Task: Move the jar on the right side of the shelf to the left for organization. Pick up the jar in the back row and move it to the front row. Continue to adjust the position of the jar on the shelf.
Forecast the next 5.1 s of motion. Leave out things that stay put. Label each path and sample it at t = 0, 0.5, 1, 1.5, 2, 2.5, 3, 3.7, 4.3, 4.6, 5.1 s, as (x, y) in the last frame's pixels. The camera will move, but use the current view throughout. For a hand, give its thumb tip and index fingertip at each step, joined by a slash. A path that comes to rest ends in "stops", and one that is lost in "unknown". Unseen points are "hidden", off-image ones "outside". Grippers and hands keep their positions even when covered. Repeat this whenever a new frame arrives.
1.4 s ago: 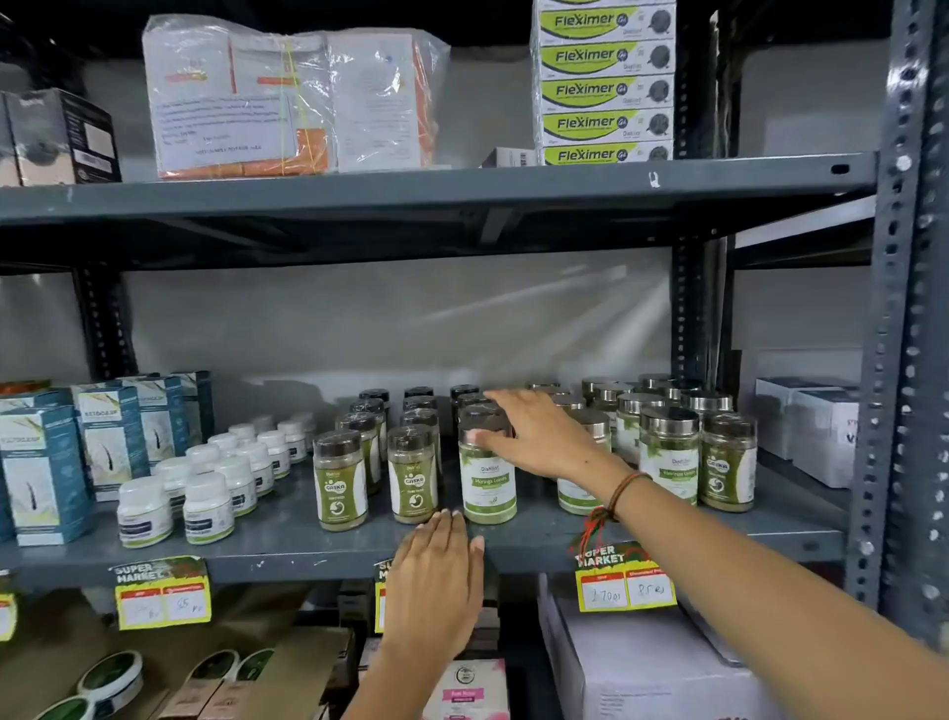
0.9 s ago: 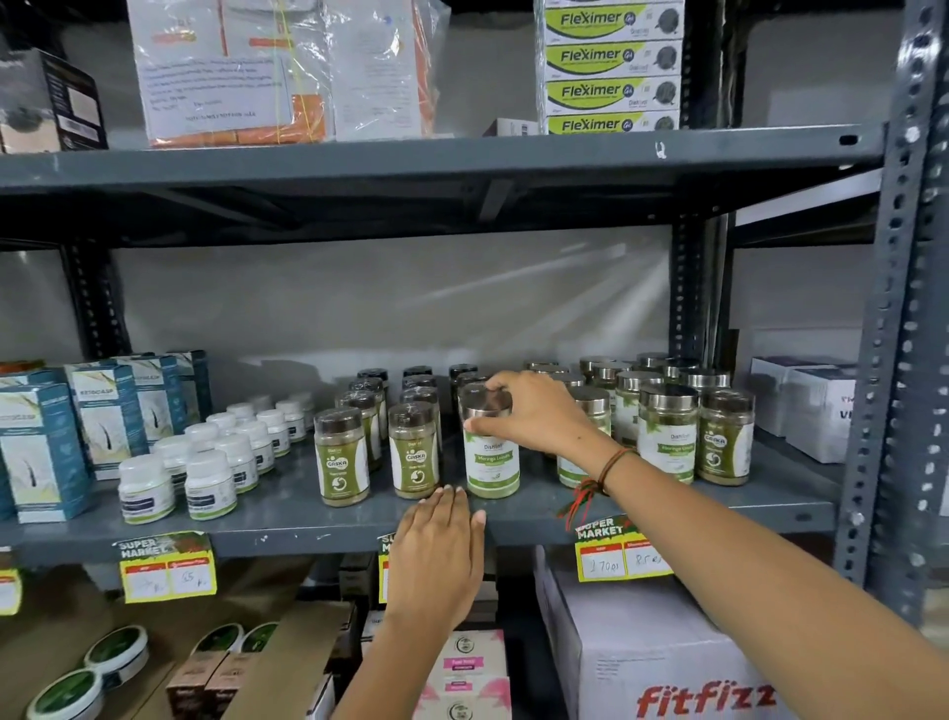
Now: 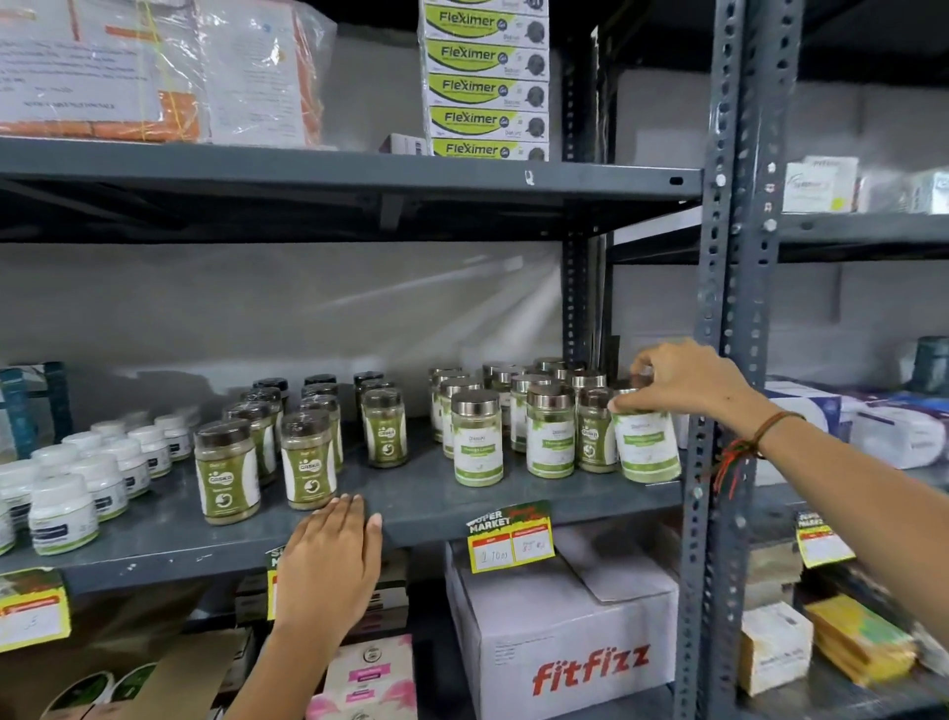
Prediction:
silver-lidded jar with white and green label: (647, 434) (646, 434) (643, 431) (643, 431) (643, 431) (643, 431) (643, 431) (643, 431) (643, 443) (638, 440) (615, 431)
dark-lidded jar with olive green label: (598, 430) (598, 430) (598, 430) (597, 424) (542, 320) (399, 414) (384, 447) stops
right hand: (605, 404)/(631, 378) (614, 405)/(658, 398) (581, 393)/(594, 356) (576, 413)/(590, 381) (530, 332)/(535, 279) (392, 416)/(388, 368) (374, 444)/(363, 397) (436, 404)/(436, 376) (602, 405)/(638, 388) (614, 407)/(640, 398) (596, 410)/(604, 381)

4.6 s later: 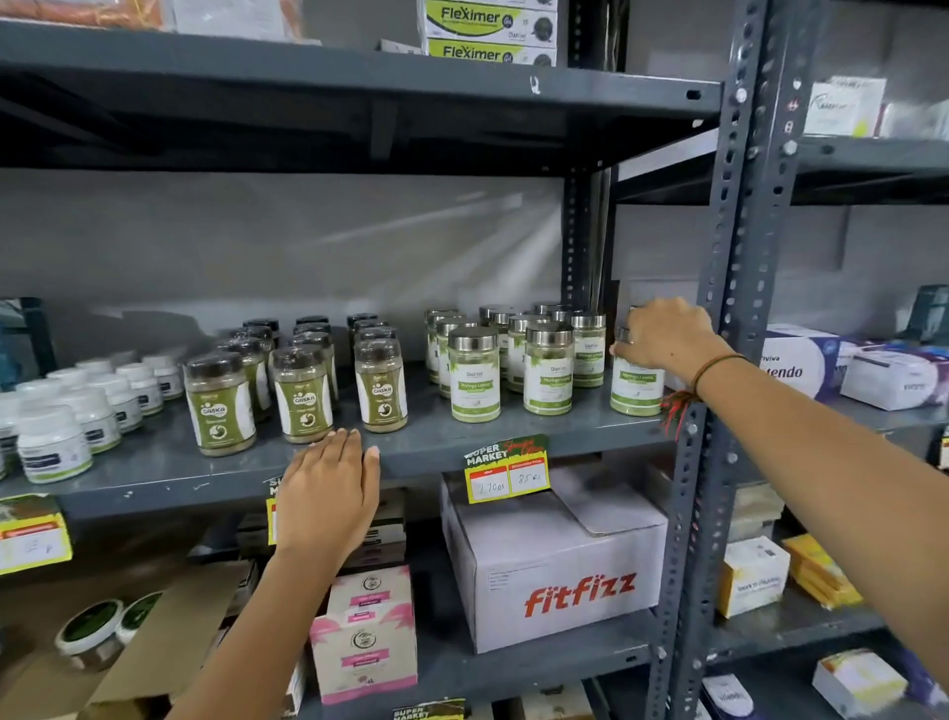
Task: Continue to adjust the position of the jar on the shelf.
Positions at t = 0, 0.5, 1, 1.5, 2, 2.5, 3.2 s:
silver-lidded jar with white and green label: (638, 374) (615, 366) stops
right hand: (615, 344)/(641, 335) (596, 347)/(604, 319) (570, 315)/(584, 289) (531, 342)/(534, 318) (524, 329)/(538, 303) (367, 364)/(372, 315) (361, 384)/(372, 329)

